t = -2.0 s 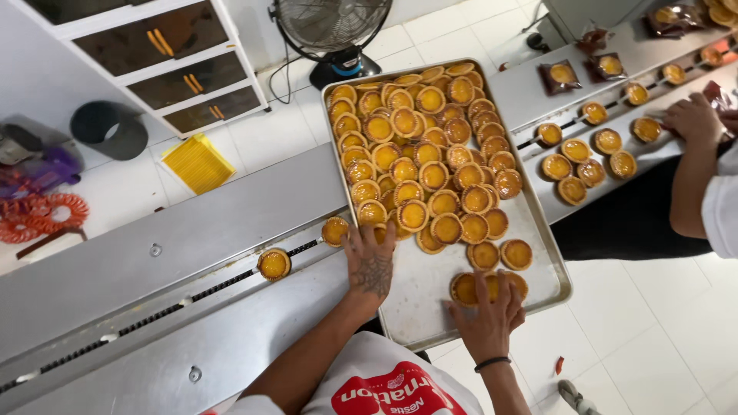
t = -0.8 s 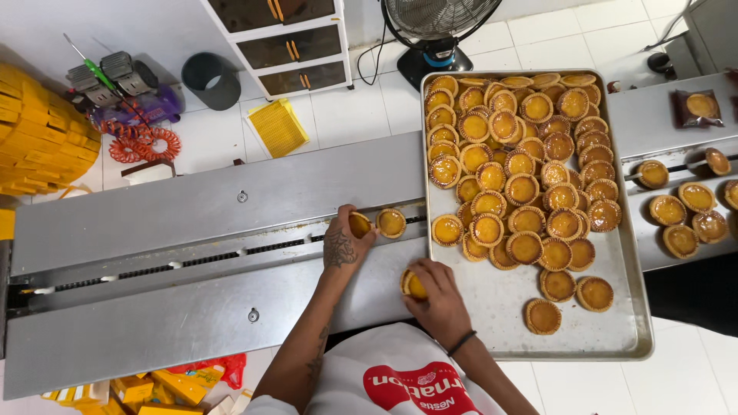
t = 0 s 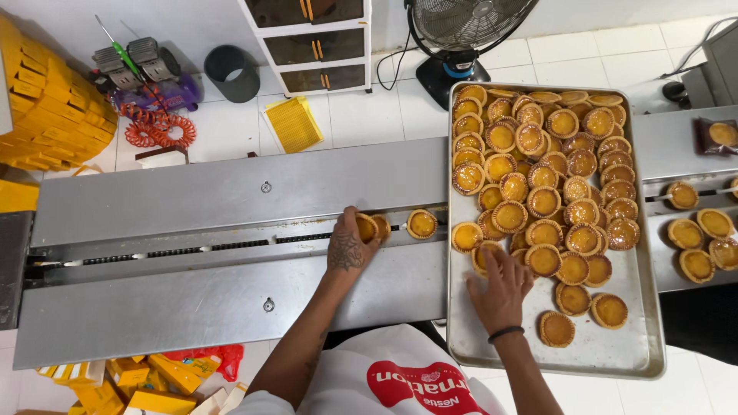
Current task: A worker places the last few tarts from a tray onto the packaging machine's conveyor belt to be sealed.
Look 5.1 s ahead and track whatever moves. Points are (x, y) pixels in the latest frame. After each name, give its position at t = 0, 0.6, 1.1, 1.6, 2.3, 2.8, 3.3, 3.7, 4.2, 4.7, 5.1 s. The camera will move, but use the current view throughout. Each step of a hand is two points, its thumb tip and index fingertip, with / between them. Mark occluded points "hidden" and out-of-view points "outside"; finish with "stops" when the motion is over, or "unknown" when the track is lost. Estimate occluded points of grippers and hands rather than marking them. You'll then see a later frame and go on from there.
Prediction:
egg tart: (364, 227) (350, 233) hidden hidden hidden hidden hidden hidden hidden hidden hidden
egg tart: (466, 236) (472, 233) (332, 262) (359, 263) (380, 231) hidden hidden hidden hidden hidden hidden
egg tart: (487, 256) (490, 306) (376, 235) (376, 230) hidden hidden hidden hidden hidden hidden hidden
egg tart: (556, 330) (556, 330) (556, 330) (556, 330) (546, 307) (523, 339) (539, 311) (519, 254) (422, 219) (409, 225) hidden
egg tart: hidden hidden hidden hidden hidden hidden hidden hidden (493, 307) (448, 301) (396, 229)
left hand: (379, 247)/(361, 220) (468, 265)/(484, 227) (347, 280)/(336, 256) (363, 264)/(350, 238) (385, 245)/(365, 233) (343, 226)/(349, 217) (430, 251)/(436, 238) (497, 306)/(518, 284) (480, 345)/(505, 318) (449, 291)/(454, 289) (407, 244)/(402, 231)
right hand: (472, 285)/(485, 257) (480, 325)/(491, 297) (372, 253)/(374, 228) (407, 263)/(417, 238) (497, 321)/(549, 299) (504, 345)/(544, 323) (523, 328)/(551, 299) (497, 275)/(516, 239) (414, 237)/(416, 207) (480, 265)/(489, 238) (483, 343)/(495, 308)

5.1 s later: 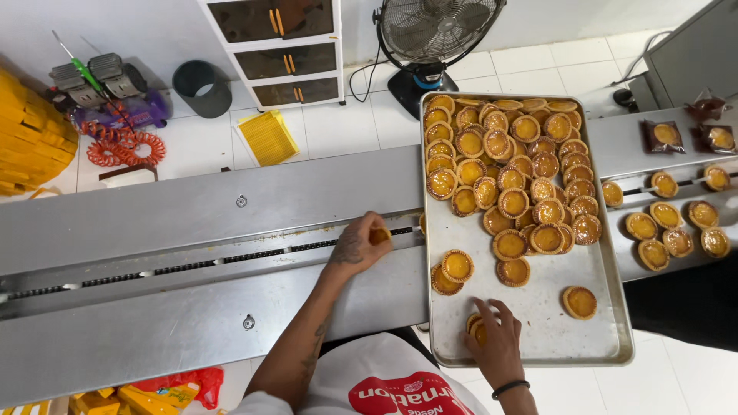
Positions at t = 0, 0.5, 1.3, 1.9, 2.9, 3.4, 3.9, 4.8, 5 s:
egg tart: (378, 235) (416, 227) hidden hidden hidden hidden hidden hidden hidden
stack of egg tarts: (479, 330) (469, 312) (277, 250) hidden hidden hidden hidden hidden hidden
pair of egg tarts: (452, 272) (452, 272) (452, 272) (454, 284) (352, 234) hidden hidden hidden hidden
egg tart: (513, 271) (513, 271) (513, 271) (513, 271) (513, 271) (513, 271) (488, 331) (377, 235) (346, 241)
left hand: (391, 250)/(384, 237) (373, 240)/(354, 225) (279, 280)/(267, 263) (397, 237)/(388, 237) (295, 282)/(298, 280) (359, 269)/(361, 261) (489, 272)/(491, 235) (341, 278)/(340, 266) (321, 287)/(320, 275)
right hand: (468, 343)/(478, 308) (453, 328)/(469, 302) (279, 271)/(265, 242) (449, 305)/(459, 271) (354, 250)/(336, 233) (459, 212)/(474, 192) (494, 364)/(483, 319) (378, 255)/(385, 224) (343, 268)/(354, 224)

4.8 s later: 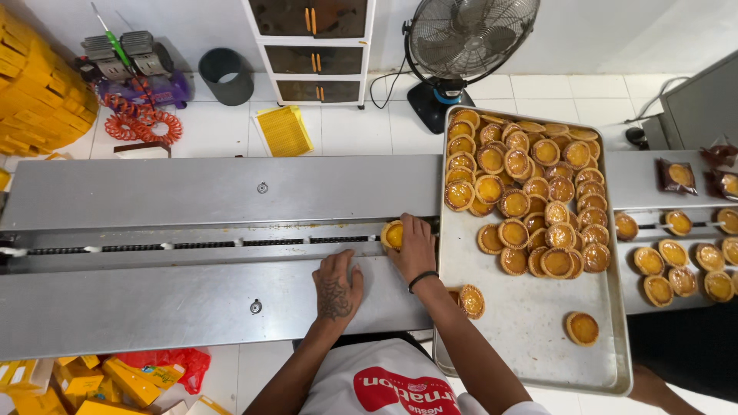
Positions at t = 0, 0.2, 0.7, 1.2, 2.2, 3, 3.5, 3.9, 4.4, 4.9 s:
egg tart: (394, 235) (364, 237) (392, 237) hidden hidden hidden hidden hidden hidden hidden
stack of egg tarts: (467, 302) (467, 302) (457, 306) (385, 234) (394, 243) hidden hidden hidden hidden hidden
egg tart: hidden hidden hidden (492, 241) (481, 271) (463, 308) (428, 276) (337, 238) (364, 239) hidden
egg tart: hidden hidden hidden hidden (502, 268) (503, 335) (523, 291) (485, 319) (501, 309) (501, 309)
egg tart: hidden hidden hidden hidden hidden (512, 270) (512, 270) (512, 270) (463, 290) (339, 241)
stack of egg tarts: hidden hidden hidden hidden hidden (564, 273) (540, 267) (481, 289) (499, 298) (467, 267)
left hand: (356, 273)/(356, 261) (335, 279)/(335, 267) (356, 279)/(359, 268) (332, 282)/(336, 274) (388, 254)/(374, 239) (448, 356)/(468, 321) (435, 289)/(422, 264) (359, 255)/(337, 227) (457, 306)/(465, 272) (330, 255)/(315, 238)
right hand: (393, 255)/(403, 225) (358, 263)/(373, 221) (458, 335)/(457, 294) (381, 258)/(394, 223) (488, 292)/(506, 270) (482, 357)/(488, 327) (502, 309)/(512, 282) (471, 341)/(479, 302) (494, 324)/(505, 291) (450, 284)/(481, 257)

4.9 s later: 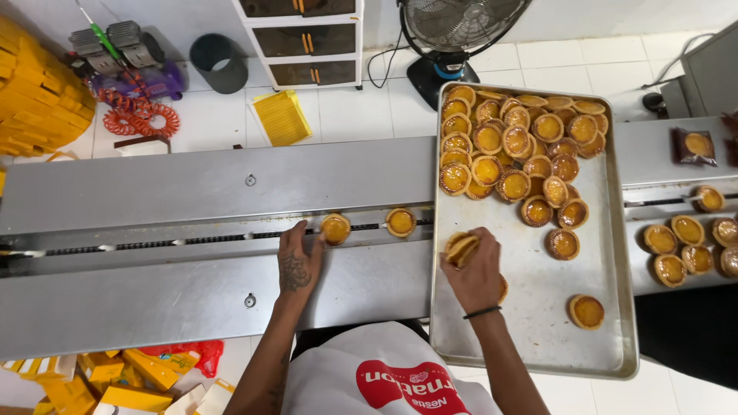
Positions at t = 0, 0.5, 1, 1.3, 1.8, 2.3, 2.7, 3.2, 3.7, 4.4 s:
egg tart: (496, 288) (496, 288) (496, 288) (496, 288) (489, 285) (371, 233) (408, 231) hidden hidden hidden
stack of egg tarts: (462, 249) (320, 225) (292, 236) (330, 231) (331, 231) hidden hidden hidden hidden hidden
egg tart: (563, 243) (563, 243) (563, 243) (563, 243) (563, 243) (563, 243) (563, 243) (568, 245) (524, 307) hidden
egg tart: hidden hidden hidden hidden (519, 188) (519, 188) (519, 188) (519, 188) (515, 212) (487, 190)
left hand: (321, 244)/(306, 227) (278, 278)/(269, 267) (274, 280)/(262, 263) (314, 246)/(297, 240) (319, 234)/(310, 238) (320, 243)/(320, 242) (386, 236)/(383, 233) (422, 223)/(425, 214) (504, 228)/(525, 221) (479, 235)/(500, 222)
right hand: (445, 267)/(475, 239) (308, 252)/(317, 212) (287, 262)/(268, 212) (453, 269)/(469, 238) (471, 310)/(497, 280) (363, 246)/(393, 217) (397, 246)/(406, 225) (534, 235)/(565, 212) (515, 324)/(532, 291) (542, 237)/(549, 203)

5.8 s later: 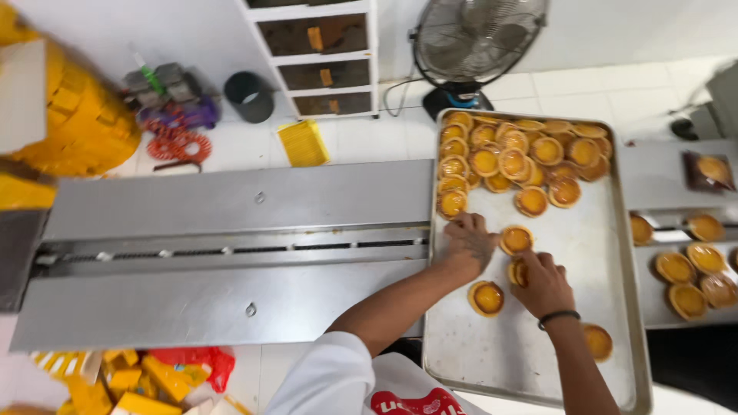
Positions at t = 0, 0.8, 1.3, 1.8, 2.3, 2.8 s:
egg tart: (466, 231) (314, 241) (240, 252) (213, 247) (226, 253) (246, 249)
stack of egg tarts: (520, 272) (440, 292) (357, 302) (402, 250) (393, 252) (399, 297)
left hand: (488, 251)/(493, 248) (329, 256)/(297, 237) (251, 249)/(232, 253) (237, 245)/(206, 251) (227, 239)/(203, 247) (282, 255)/(279, 246)
right hand: (515, 295)/(520, 263) (438, 314)/(442, 275) (365, 328)/(351, 294) (392, 270)/(406, 249) (386, 275)/(399, 251) (394, 319)/(397, 283)

